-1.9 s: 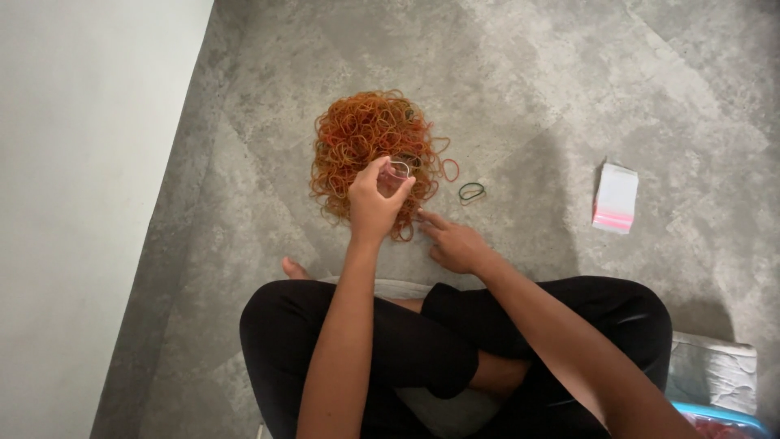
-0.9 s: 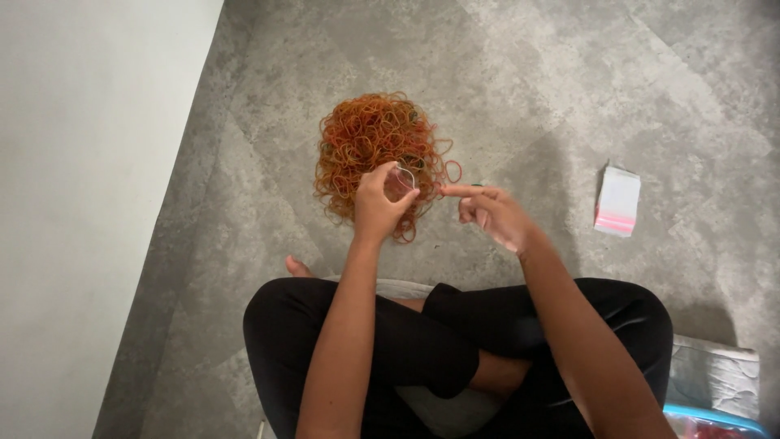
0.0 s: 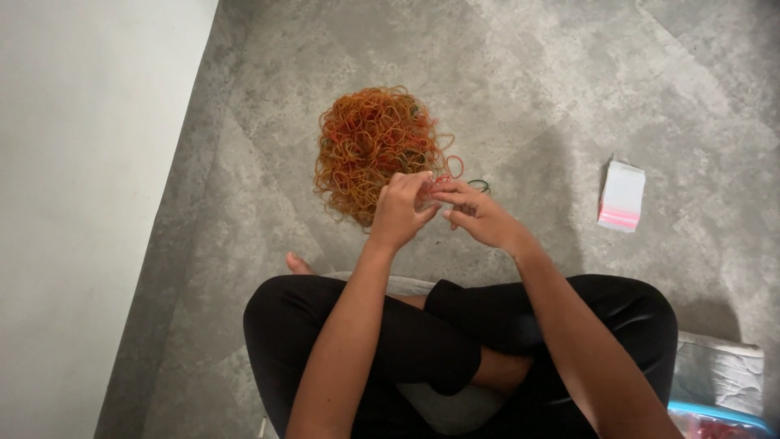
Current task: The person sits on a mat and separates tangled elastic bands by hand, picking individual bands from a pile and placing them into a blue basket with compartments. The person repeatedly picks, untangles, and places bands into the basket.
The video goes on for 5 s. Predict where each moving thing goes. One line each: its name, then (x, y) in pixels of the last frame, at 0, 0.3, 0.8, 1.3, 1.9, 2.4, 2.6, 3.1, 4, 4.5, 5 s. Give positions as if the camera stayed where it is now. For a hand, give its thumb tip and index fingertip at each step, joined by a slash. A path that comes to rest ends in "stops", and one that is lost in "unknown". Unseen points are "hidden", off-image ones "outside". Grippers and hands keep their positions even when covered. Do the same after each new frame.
small clear zip bag of red rubber bands: (430, 195) (435, 208) (436, 203) (444, 198) (453, 202) (450, 195) (453, 194) (449, 201) (439, 196) stops
left hand: (439, 210)/(432, 177) (445, 221)/(441, 196) (447, 217)/(440, 184) (453, 209)/(442, 185) (455, 211)/(452, 205) (450, 203)/(445, 197) (445, 188)/(448, 189) (446, 187)/(444, 178) (452, 180)/(450, 178) (458, 180)/(457, 174) (451, 187)/(447, 182)
right hand: (444, 213)/(432, 192) (439, 224)/(425, 204) (452, 211)/(439, 197) (444, 208)/(446, 201) (475, 188)/(471, 183) (470, 188)/(468, 185) (471, 186)/(470, 185) (455, 193)/(452, 180) (438, 205)/(433, 201) (461, 179)/(459, 177) (450, 182)/(448, 183)

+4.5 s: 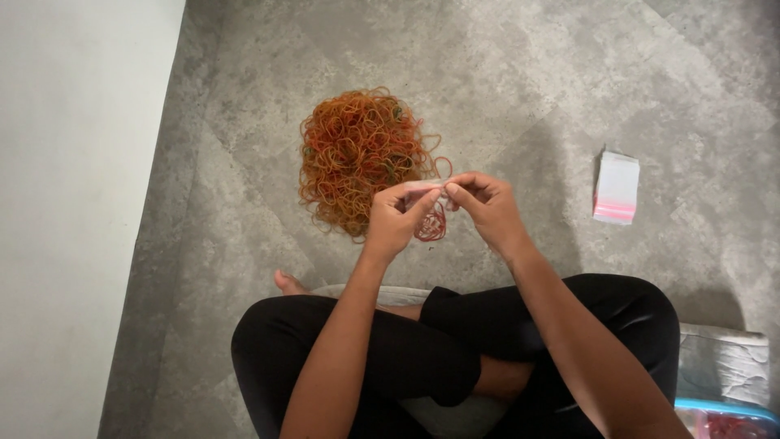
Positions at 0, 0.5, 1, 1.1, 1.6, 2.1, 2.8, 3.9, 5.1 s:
small clear zip bag of red rubber bands: (429, 212) (427, 208) (430, 206) (432, 205) (434, 202) (436, 199) (440, 192) stops
left hand: (444, 190)/(443, 184) (438, 195)/(433, 190) (432, 198)/(429, 194) (431, 197)/(427, 195) (426, 191)/(422, 190) (423, 191)/(418, 188) (428, 193)/(425, 192) (417, 190)/(414, 190) (433, 195)/(434, 195)
right hand: (448, 186)/(445, 184) (437, 191)/(435, 192) (439, 189)/(437, 189) (441, 189)/(439, 190) (449, 183)/(447, 184) (453, 180)/(450, 181) (454, 185)/(459, 169) (454, 192)/(455, 189) (440, 196)/(439, 192)

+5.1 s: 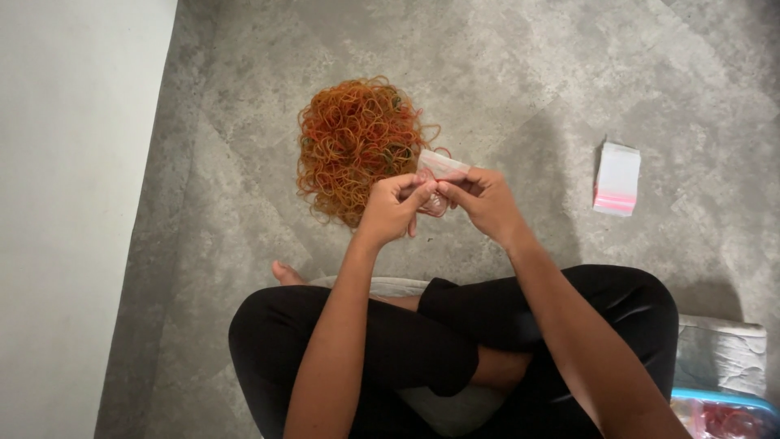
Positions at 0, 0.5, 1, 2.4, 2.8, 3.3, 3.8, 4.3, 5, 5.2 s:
small clear zip bag of red rubber bands: (438, 183) (435, 190) (439, 207) (430, 217) (429, 219) (430, 228) (437, 237) (439, 227) (433, 208) (435, 207)
left hand: (432, 185)/(433, 186) (429, 185)/(434, 187) (443, 203)/(443, 211) (432, 232)/(428, 230) (429, 244)/(428, 232) (432, 258)/(431, 254) (444, 255)/(440, 248) (442, 238)/(437, 232) (428, 208)/(428, 205) (432, 206)/(432, 206)
right hand: (439, 187)/(438, 183) (437, 187)/(438, 190) (438, 192)/(439, 180) (433, 234)/(439, 237) (442, 237)/(443, 232) (449, 242)/(448, 237) (449, 255)/(452, 244) (449, 239)/(450, 232) (445, 215)/(440, 215) (445, 212)/(442, 206)

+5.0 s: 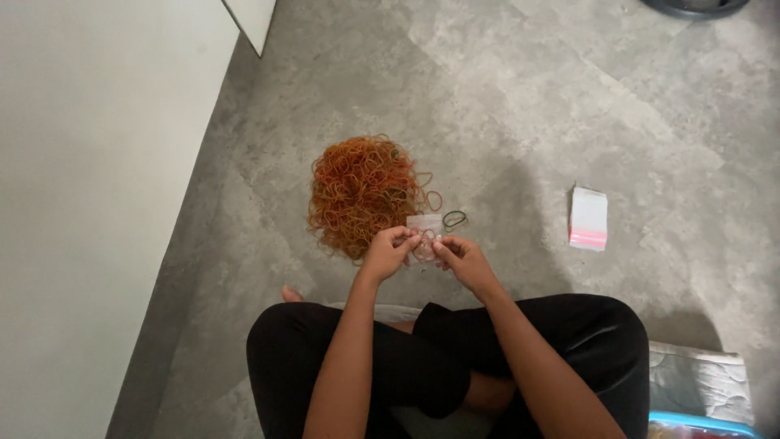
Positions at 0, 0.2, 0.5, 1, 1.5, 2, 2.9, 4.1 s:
small clear zip bag of red rubber bands: (424, 239) (431, 224) (435, 228) (425, 244) (424, 245) (427, 234) (589, 271) (420, 220)
left hand: (419, 238)/(420, 236) (422, 235)/(422, 236) (427, 238)/(429, 241) (430, 238)/(427, 257) (433, 235)/(423, 258) (426, 233)/(425, 232) (419, 234)/(419, 231) (415, 248)/(418, 244)
right hand: (435, 245)/(431, 246) (435, 242)/(432, 238) (436, 241)/(433, 233) (434, 246)/(432, 237) (432, 246)/(432, 257) (440, 239)/(437, 239) (443, 232)/(444, 228) (458, 241)/(465, 231)

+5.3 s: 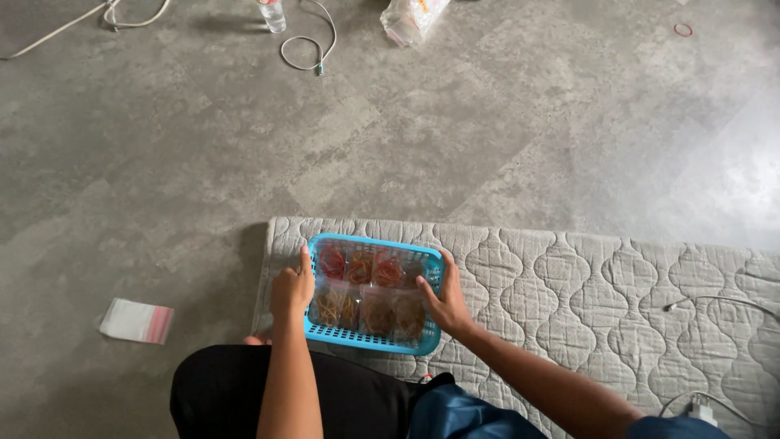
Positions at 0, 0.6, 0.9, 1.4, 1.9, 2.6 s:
blue plastic basket: (372, 294) (396, 287) (398, 285) (401, 278) (415, 281) (415, 281)
left hand: (309, 247)/(305, 279) (332, 237)/(341, 257) (336, 235)/(338, 252) (341, 240)/(328, 243) (337, 256)/(335, 258) (312, 260)/(300, 256)
right hand: (418, 280)/(440, 248) (447, 272)/(468, 241) (446, 271)/(469, 240) (446, 265)/(470, 231) (443, 230)/(459, 208) (397, 208)/(398, 200)

